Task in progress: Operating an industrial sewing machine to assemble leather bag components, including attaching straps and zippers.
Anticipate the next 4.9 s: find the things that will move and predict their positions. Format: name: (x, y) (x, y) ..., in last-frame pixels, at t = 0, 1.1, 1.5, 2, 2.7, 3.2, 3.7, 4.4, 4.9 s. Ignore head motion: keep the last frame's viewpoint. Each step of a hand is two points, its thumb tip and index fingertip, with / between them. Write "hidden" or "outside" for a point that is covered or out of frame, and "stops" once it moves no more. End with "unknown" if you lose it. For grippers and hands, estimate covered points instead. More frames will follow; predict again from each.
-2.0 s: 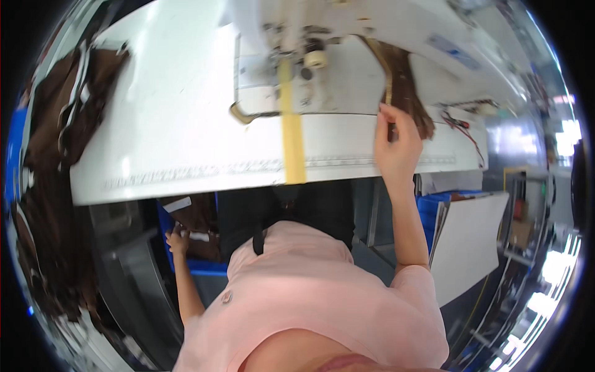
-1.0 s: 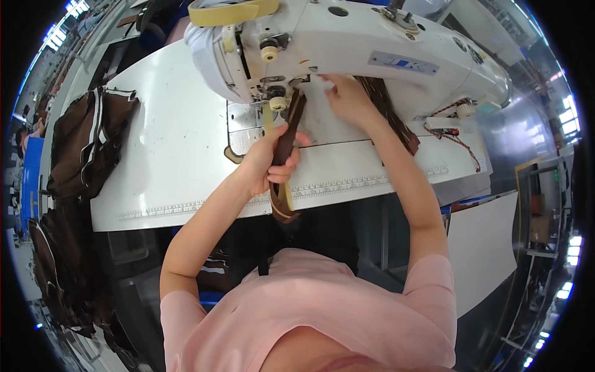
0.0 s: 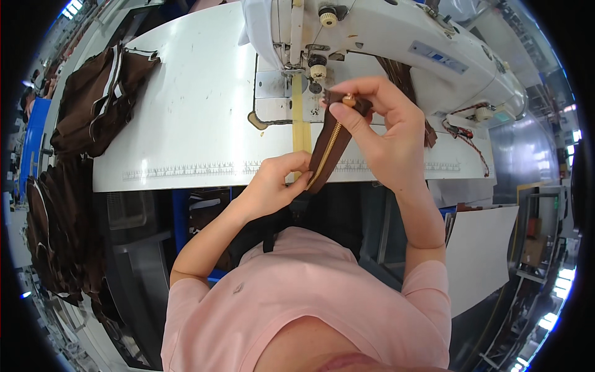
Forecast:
brown zipper with gold teeth: (329, 147) (269, 216) (286, 186) (278, 183) (297, 176) (303, 170) (307, 156) (306, 152) (300, 149)
brown fabric panel with white trim: (102, 98) (102, 98) (98, 93) (100, 57) (217, 152) (226, 150) (244, 162) (248, 161) (238, 163)
left hand: (303, 172)/(312, 161) (232, 195)/(223, 193) (106, 122)/(106, 99) (86, 46)/(86, 41) (265, 93)/(253, 80) (243, 89)/(241, 78) (286, 102)/(285, 98) (290, 101)/(291, 98) (280, 86)/(280, 76)
right hand: (343, 100)/(341, 79) (283, 234)/(276, 226) (286, 197)/(282, 199) (285, 190)/(282, 186) (301, 181)/(305, 177) (304, 147)/(309, 146) (302, 104)/(303, 106) (300, 106)/(302, 107) (308, 120)/(295, 105)

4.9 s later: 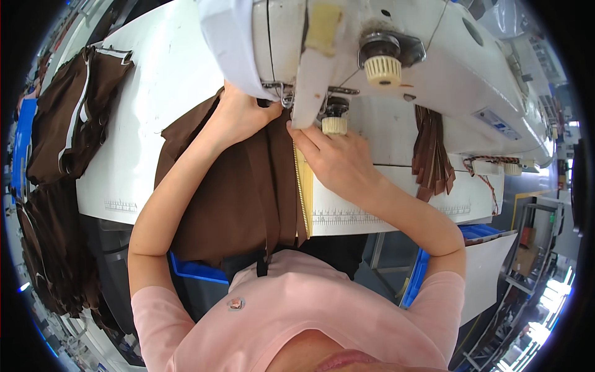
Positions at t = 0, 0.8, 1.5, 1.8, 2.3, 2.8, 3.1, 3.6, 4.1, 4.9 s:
brown zipper with gold teeth: (299, 186) (298, 181) (296, 186) (294, 183) (294, 159) (292, 167) (298, 173) (300, 168) (292, 168) (300, 158)
brown fabric panel with white trim: (228, 191) (217, 174) (207, 186) (209, 166) (207, 120) (195, 85) (197, 89) (194, 76) (187, 68) (205, 48)
left hand: (279, 103)/(280, 88) (276, 237)/(280, 221) (263, 253)/(269, 244) (265, 238)/(276, 232) (270, 188)/(280, 179) (270, 137)/(278, 132) (276, 134)/(280, 130) (264, 124)/(279, 118) (257, 125)/(273, 108) (257, 51)/(271, 36)
right hand: (311, 149)/(297, 130) (352, 141)/(349, 116) (307, 246)/(299, 237) (304, 245)/(298, 237) (304, 205)/(298, 195) (307, 166)/(299, 155) (303, 168)/(300, 159) (307, 152)/(298, 143) (300, 155)/(307, 144) (296, 147)/(298, 123)

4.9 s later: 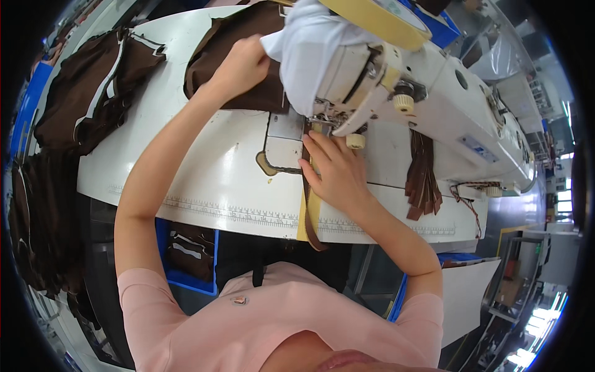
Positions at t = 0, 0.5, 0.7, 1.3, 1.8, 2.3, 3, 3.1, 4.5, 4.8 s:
brown zipper with gold teeth: (307, 172) (305, 150) (305, 151) (306, 204) (302, 198) (300, 225) (299, 226) (298, 227) (297, 174) (300, 183)
brown fabric panel with white trim: (232, 60) (228, 70) (231, 72) (214, 118) (213, 143) (209, 146) (185, 143) (186, 145) (219, 150) (212, 162)
left hand: (279, 72)/(293, 61) (276, 48)/(283, 43) (276, 53)/(284, 45) (255, 191)/(269, 175) (287, 138)/(287, 130) (268, 144)/(283, 139) (256, 145)/(267, 144) (250, 150)/(260, 144) (239, 124)/(233, 115) (265, 232)/(269, 230)
right hand: (305, 162)/(309, 141) (297, 186)/(307, 170) (298, 184)/(306, 168) (289, 173)/(287, 160) (309, 172)/(303, 158) (297, 184)/(295, 165) (297, 186)/(297, 165) (298, 186)/(297, 166) (302, 238)/(306, 228) (305, 260)/(297, 247)

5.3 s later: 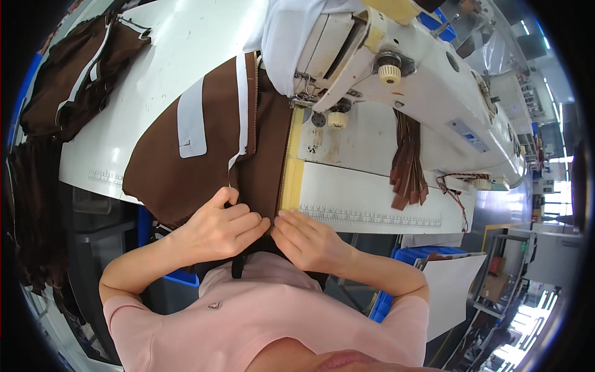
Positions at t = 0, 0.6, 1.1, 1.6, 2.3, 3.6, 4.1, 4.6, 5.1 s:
brown zipper with gold teeth: (284, 163) (290, 135) (287, 121) (291, 117) (288, 115) (227, 110) (135, 205) hidden hidden
brown fabric panel with white trim: (205, 149) (203, 102) (202, 75) (201, 71) (200, 71) (184, 144) (147, 229) (171, 247) (171, 247)
left hand: (252, 230)/(261, 219) (268, 167)/(273, 162) (273, 123)/(282, 120) (275, 126)/(281, 120) (274, 123)/(282, 118) (209, 179)/(208, 175) (119, 238)/(112, 231) (211, 223)/(228, 223) (354, 115)/(358, 119)
right hand: (284, 243)/(282, 230) (289, 184)/(292, 173) (299, 135)/(297, 130) (313, 131)/(309, 128) (303, 126)/(302, 120) (225, 170)/(225, 163) (243, 204)/(236, 198) (396, 99)/(402, 98) (376, 135)/(368, 149)

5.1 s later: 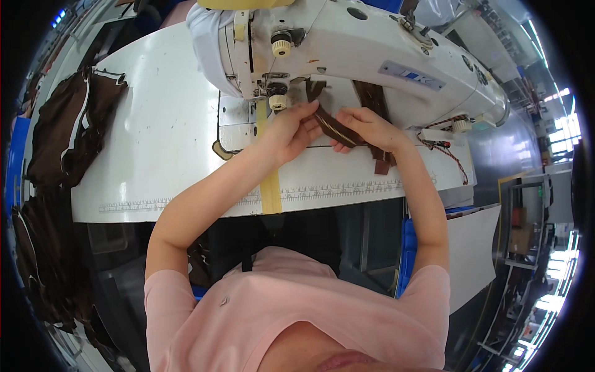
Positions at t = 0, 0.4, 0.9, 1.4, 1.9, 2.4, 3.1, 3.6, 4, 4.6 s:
brown zipper with gold teeth: (335, 127) (282, 198) (261, 198) (238, 245) (234, 231) (212, 223) (239, 226) (221, 266) (266, 223) (274, 181)
brown fabric panel with white trim: (74, 126) (74, 126) (74, 126) (74, 126) (73, 127) (74, 133) (171, 153) (179, 186) (182, 165) (192, 198)
brown fabric panel with white trim: hidden hidden hidden hidden hidden hidden (82, 109) (74, 124) stops
left hand: (313, 100)/(318, 103) (290, 189)/(284, 181) (245, 178)/(244, 167) (172, 249)/(165, 251) (53, 146)/(49, 134) (109, 144)/(104, 139) unknown
right hand: (338, 112)/(337, 127) (322, 125)/(328, 130) (260, 194)/(257, 172) (262, 256)/(259, 246) (240, 240)/(240, 238) (214, 217)/(209, 212) (226, 195)/(223, 193) (242, 264)/(230, 258) (280, 201)/(269, 206) (266, 135)/(266, 135)

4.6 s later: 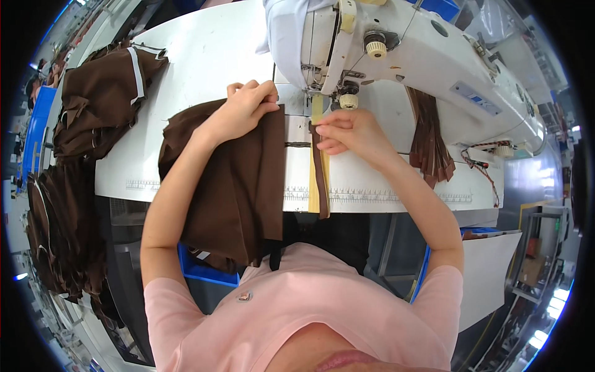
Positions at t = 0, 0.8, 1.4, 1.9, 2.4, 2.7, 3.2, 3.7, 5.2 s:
brown zipper with gold teeth: (320, 177) (318, 174) (319, 175) (318, 176) (316, 177) (314, 175) (313, 172) (312, 171) (314, 164)
brown fabric panel with white trim: (228, 181) (255, 173) (256, 172) (257, 173) (254, 175) (252, 167) (253, 162) (255, 166) (237, 155)
left hand: (274, 107)/(269, 102) (300, 117)/(300, 114) (302, 117)/(305, 108) (305, 117)/(306, 111) (294, 109)/(291, 105) (297, 102)/(295, 91) (280, 113)/(295, 102) (277, 115)/(298, 101) (271, 217)/(282, 202)
right hand: (320, 128)/(317, 128) (316, 119)/(317, 120) (313, 121)/(315, 120) (314, 120)/(316, 121) (329, 142)/(314, 126) (327, 141)/(314, 122) (323, 138)/(316, 120) (322, 134)/(312, 116) (347, 205)/(326, 182)

